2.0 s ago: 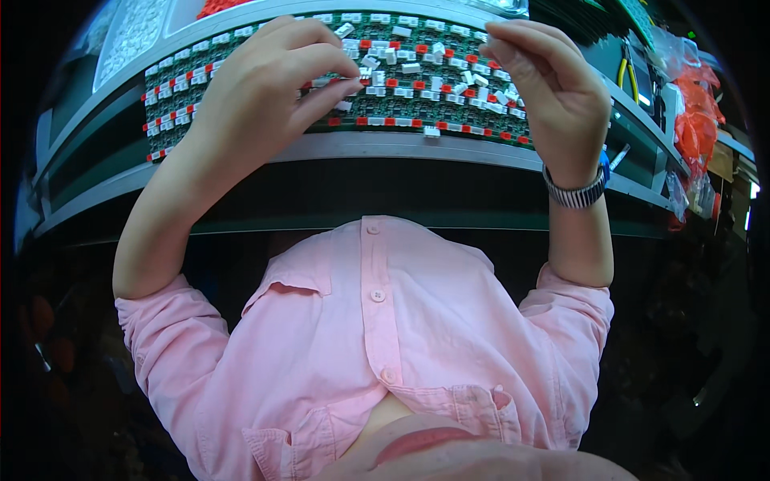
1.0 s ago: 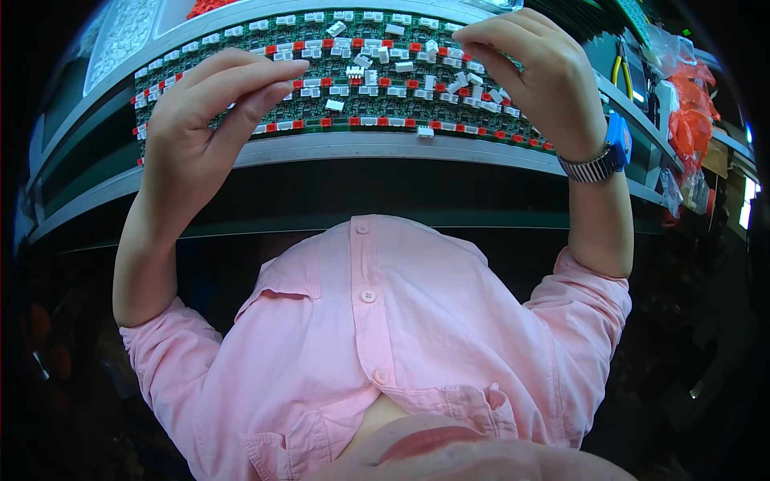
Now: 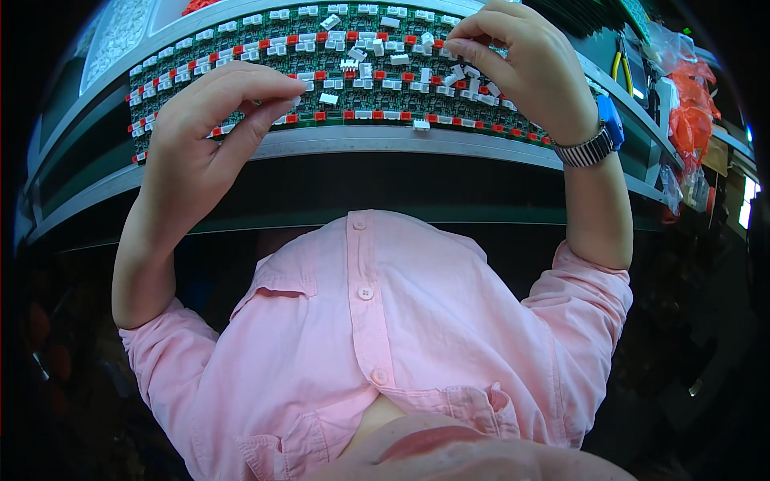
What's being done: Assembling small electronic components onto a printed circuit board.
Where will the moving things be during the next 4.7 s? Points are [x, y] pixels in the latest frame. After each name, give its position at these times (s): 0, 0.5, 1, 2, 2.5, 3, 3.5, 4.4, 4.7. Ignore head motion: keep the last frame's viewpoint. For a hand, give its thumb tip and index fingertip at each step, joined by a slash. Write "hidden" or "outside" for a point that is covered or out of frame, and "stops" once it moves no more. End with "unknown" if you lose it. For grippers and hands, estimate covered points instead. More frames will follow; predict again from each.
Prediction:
small white connector: [328, 99] [378, 80] [436, 64] [497, 102] hidden hidden hidden hidden hidden
small white connector: [421, 125] [421, 125] [421, 125] [451, 134] [348, 96] hidden hidden hidden hidden
small white connector: [349, 66] [349, 66] [349, 66] [349, 66] [349, 66] [366, 49] [386, 31] [491, 39] [486, 40]
left hand: [273, 111]/[297, 92] [283, 115]/[298, 100] [293, 122]/[301, 116] [460, 121]/[461, 108] [324, 108]/[356, 87] [305, 109]/[331, 90] [315, 111]/[328, 100] [337, 40]/[336, 35] [322, 31]/[309, 32]
right hand: [453, 51]/[461, 49] [338, 97]/[335, 86] [442, 73]/[426, 51] [504, 118]/[504, 94] [444, 108]/[425, 95] [362, 79]/[369, 72] [398, 58]/[388, 38] [496, 55]/[487, 31] [499, 53]/[488, 30]

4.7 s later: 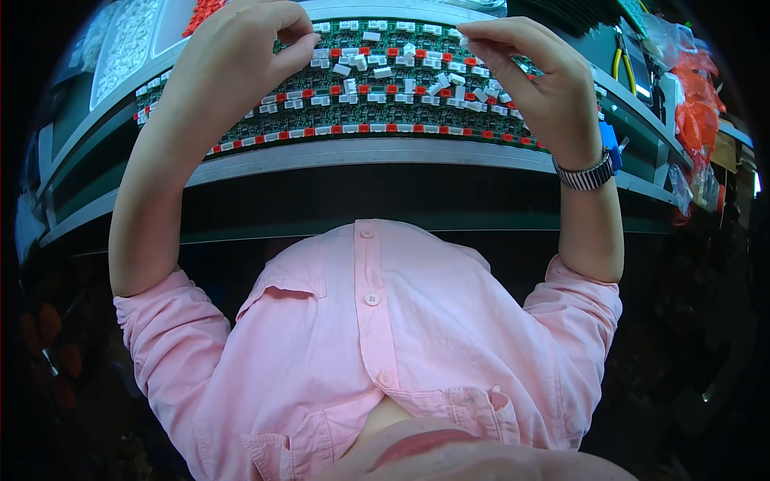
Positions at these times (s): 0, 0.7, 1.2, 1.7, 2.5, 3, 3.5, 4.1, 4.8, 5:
small white connector: [316, 38] [285, 34] hidden hidden hidden hidden hidden hidden hidden hidden
small white connector: [372, 36] [372, 36] [372, 25] [426, 27] hidden hidden hidden hidden hidden hidden
small white connector: [342, 70] [342, 70] [342, 70] [342, 70] [333, 75] [320, 71] [306, 67] [337, 28] hidden hidden
small white connector: [361, 63] [361, 63] [361, 63] [361, 63] [361, 63] [361, 63] [361, 63] [345, 78] hidden hidden
left hand: [300, 46]/[289, 47] [258, 48]/[278, 30] [286, 80]/[296, 68] [301, 95]/[313, 87] [318, 68]/[325, 63] [287, 87]/[307, 66] [282, 82]/[296, 62] [318, 44]/[331, 24] [261, 61]/[270, 41] [249, 70]/[256, 51]
right hand: [474, 51]/[459, 29] [429, 46]/[421, 34] [375, 49]/[385, 44] [432, 43]/[423, 23] [412, 44]/[394, 27] [358, 48]/[358, 43] [354, 50]/[361, 46] [365, 79]/[369, 73] [324, 55]/[339, 59] [309, 55]/[325, 61]

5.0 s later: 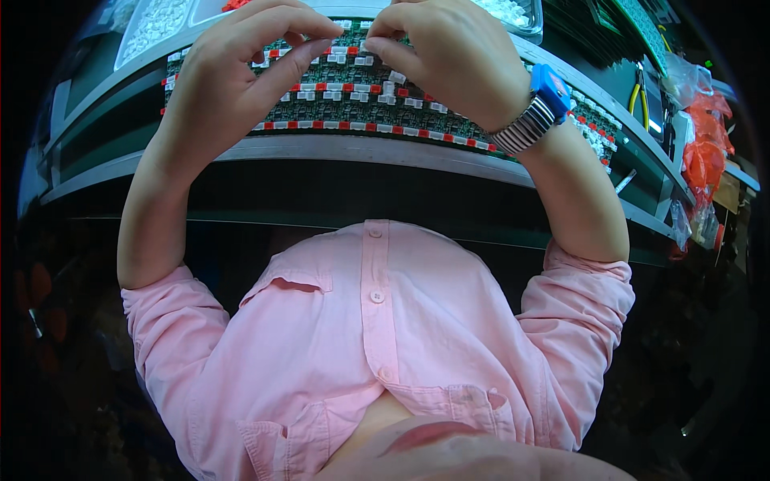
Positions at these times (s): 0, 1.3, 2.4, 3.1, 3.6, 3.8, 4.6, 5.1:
small white connector: [397, 78] [397, 78] [397, 78] [397, 78] [397, 78] [397, 78] [394, 56] hidden
left hand: [319, 53]/[333, 37] [454, 55]/[480, 47] [397, 69]/[423, 66] [378, 75]/[386, 71] [378, 89]/[388, 80] [377, 83]/[390, 77] [396, 75]/[408, 63] [415, 90]/[422, 85]
right hand: [371, 51]/[384, 60] [535, 59]/[539, 48] [516, 150]/[513, 132] [479, 80]/[475, 67] [540, 141]/[533, 119] [541, 149]/[538, 128] [502, 127]/[494, 108] [480, 108]/[484, 104]

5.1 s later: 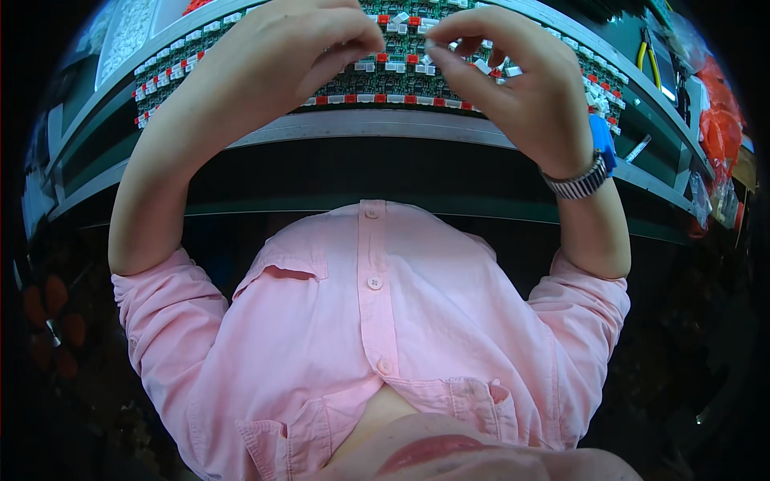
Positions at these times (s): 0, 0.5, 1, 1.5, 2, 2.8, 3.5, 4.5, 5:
left hand: [361, 55]/[371, 49] [409, 39]/[395, 37] [378, 20]/[381, 10] [373, 16]/[386, 1] [396, 26]/[408, 18] [393, 32]/[392, 28] [410, 36]/[413, 35] [356, 44]/[384, 28] [374, 52]/[391, 45]
right hand: [434, 61]/[442, 56] [527, 106]/[533, 79] [528, 120]/[514, 96] [491, 97]/[486, 82] [475, 57]/[478, 34] [556, 76]/[551, 37] [562, 117]/[570, 87] [511, 91]/[504, 76] [475, 50]/[467, 34]

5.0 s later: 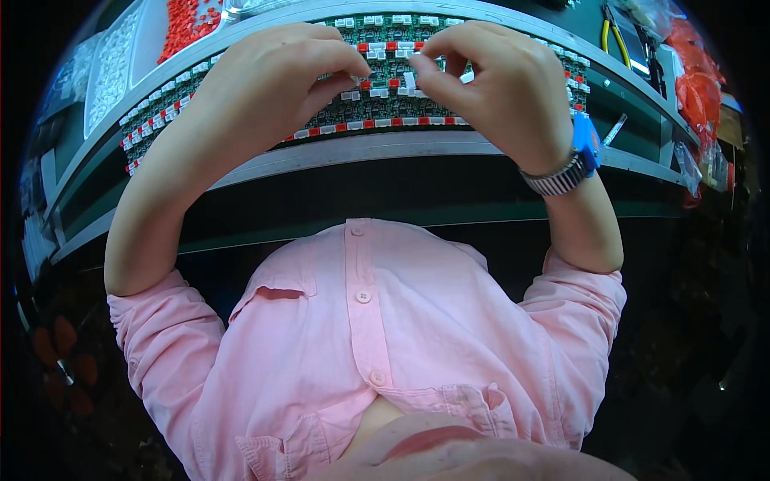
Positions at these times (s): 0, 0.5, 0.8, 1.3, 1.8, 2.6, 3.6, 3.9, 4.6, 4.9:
left hand: [338, 81]/[352, 72] [422, 54]/[418, 48] [429, 50]/[425, 48] [378, 46]/[394, 29] [334, 57]/[342, 41] [354, 86]/[380, 75] [448, 80]/[451, 74] [456, 74]/[454, 66] [408, 74]/[439, 62] [392, 83]/[416, 71]
right hand: [434, 63]/[423, 49] [496, 35]/[490, 22] [484, 45]/[477, 22] [436, 54]/[432, 40] [422, 52]/[421, 41] [425, 81]/[422, 72] [522, 62]/[522, 33] [509, 55]/[501, 34] [462, 62]/[461, 58] [460, 80]/[457, 75]

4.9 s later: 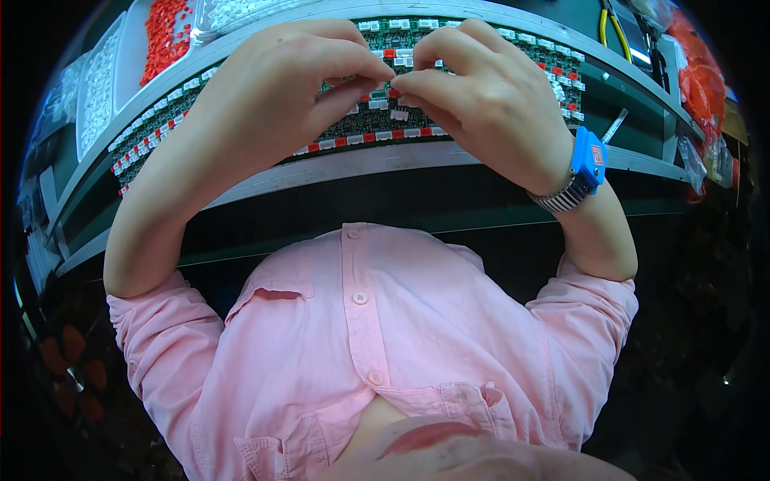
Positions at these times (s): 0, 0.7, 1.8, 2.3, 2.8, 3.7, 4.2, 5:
green circuit board panel: [342, 124] [342, 124] [342, 124] [342, 124] [342, 124] [331, 82] [291, 94] [383, 115]
left hand: [348, 89]/[370, 75] [359, 96]/[371, 91] [377, 78]/[383, 71] [396, 83]/[422, 80] [374, 85]/[385, 79] [347, 180]/[360, 171] [341, 260]/[355, 255] [397, 98]/[431, 76]
right hand: [412, 81]/[408, 76] [495, 114]/[499, 89] [494, 119]/[480, 96] [443, 84]/[444, 77] [509, 100]/[514, 77] [523, 125]/[517, 106] [568, 131]/[571, 107] [547, 79]/[543, 63]

